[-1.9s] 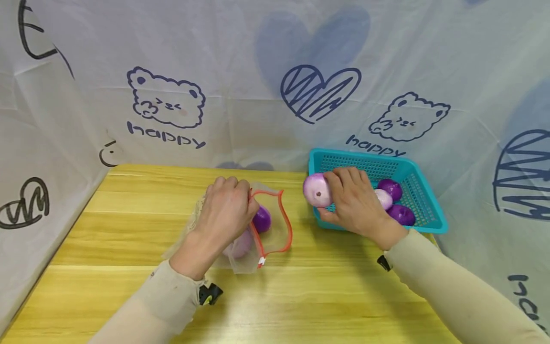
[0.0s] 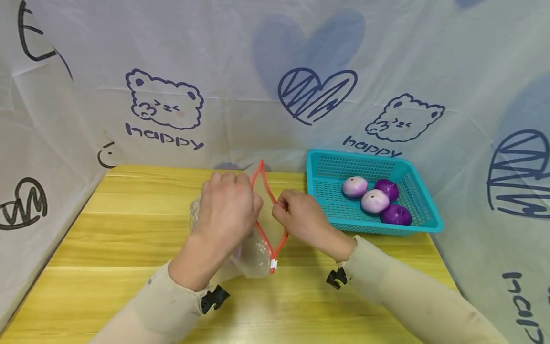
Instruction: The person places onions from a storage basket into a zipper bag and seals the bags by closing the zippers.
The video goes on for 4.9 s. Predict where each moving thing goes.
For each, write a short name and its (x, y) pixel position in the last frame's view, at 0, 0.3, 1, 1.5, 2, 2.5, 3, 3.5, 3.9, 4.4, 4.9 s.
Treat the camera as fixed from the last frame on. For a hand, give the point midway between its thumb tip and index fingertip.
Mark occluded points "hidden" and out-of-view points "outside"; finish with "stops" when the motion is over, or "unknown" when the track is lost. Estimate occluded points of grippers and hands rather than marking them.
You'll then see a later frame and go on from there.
clear zipper bag with red seal: (253, 232) (255, 220) (260, 227) stops
pale purple onion: (375, 201) (375, 201) (375, 201) (375, 201) (375, 201) (375, 201) (375, 201) (375, 201) (370, 198) (370, 196) (370, 187)
right hand: (279, 208) (295, 205) (302, 207) (303, 207) (306, 197) (336, 184) (361, 188) (370, 197) (369, 198) (369, 198) (369, 191)

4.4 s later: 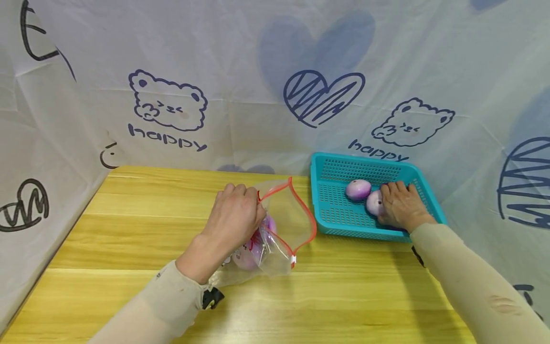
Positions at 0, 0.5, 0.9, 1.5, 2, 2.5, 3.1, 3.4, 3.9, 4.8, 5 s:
pale purple onion: (377, 203) (378, 194) (373, 188) (363, 183) (352, 179) (338, 177) (296, 200) (286, 205) (270, 202) (266, 210) (266, 210)
right hand: (374, 203) (375, 195) (371, 190) (361, 185) (350, 180) (338, 177) (299, 196) (287, 201) (272, 199) (291, 200) (294, 198)

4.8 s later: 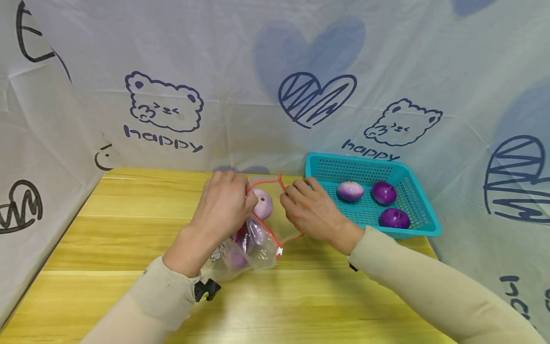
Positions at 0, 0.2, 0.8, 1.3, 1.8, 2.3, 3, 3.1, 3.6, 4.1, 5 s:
dark purple onion: (394, 219) (394, 219) (394, 219) (394, 219) (394, 219) (394, 219) (388, 210) (388, 209) (386, 207) (384, 205) (378, 193)
right hand: (286, 199) (290, 196) (318, 181) (352, 182) (379, 200) (393, 205) (386, 209) (386, 209) (384, 208) (382, 206) (375, 196)

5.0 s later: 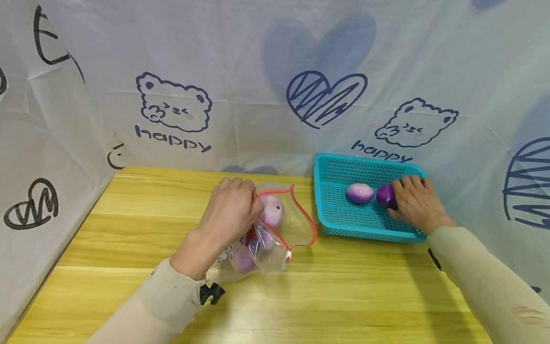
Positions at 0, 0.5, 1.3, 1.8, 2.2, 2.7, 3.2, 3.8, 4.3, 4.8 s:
dark purple onion: (388, 196) (380, 188) (360, 178) (334, 177) (309, 187) (275, 215) (265, 250) stops
left hand: (252, 201) (250, 199) (248, 197) (248, 196) (247, 195) (248, 192) (254, 189) (252, 189) (259, 205) (256, 199)
right hand: (385, 198) (377, 189) (357, 181) (335, 178) (311, 187) (275, 213) (263, 224) (301, 216) (291, 216) (305, 214)

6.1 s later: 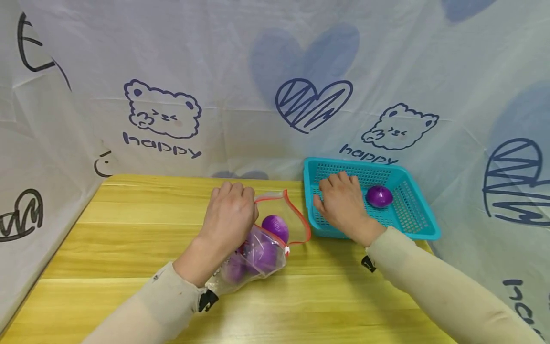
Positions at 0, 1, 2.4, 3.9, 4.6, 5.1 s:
pale purple onion: (349, 196) (349, 196) (345, 200) (344, 174) (328, 169) (311, 171)
right hand: (317, 192) (347, 179) (343, 197) (343, 179) (329, 173) (314, 174)

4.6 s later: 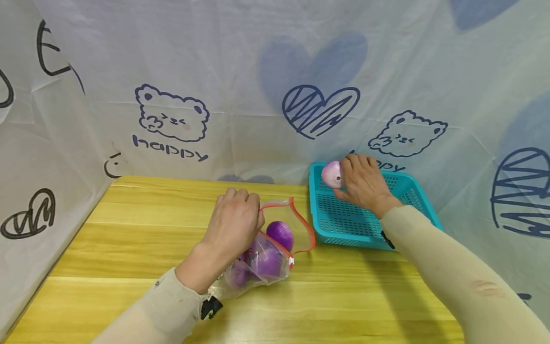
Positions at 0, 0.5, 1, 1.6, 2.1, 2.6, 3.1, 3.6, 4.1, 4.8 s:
pale purple onion: (333, 175) (318, 177) (295, 203) (270, 220) hidden hidden hidden hidden hidden hidden
left hand: (254, 210) (252, 209) (250, 205) (252, 204) (249, 202) (247, 202) (245, 204) stops
right hand: (335, 178) (319, 179) (298, 203) (267, 223) (277, 217) (300, 201) (325, 187) (361, 182) (376, 187) (380, 200)

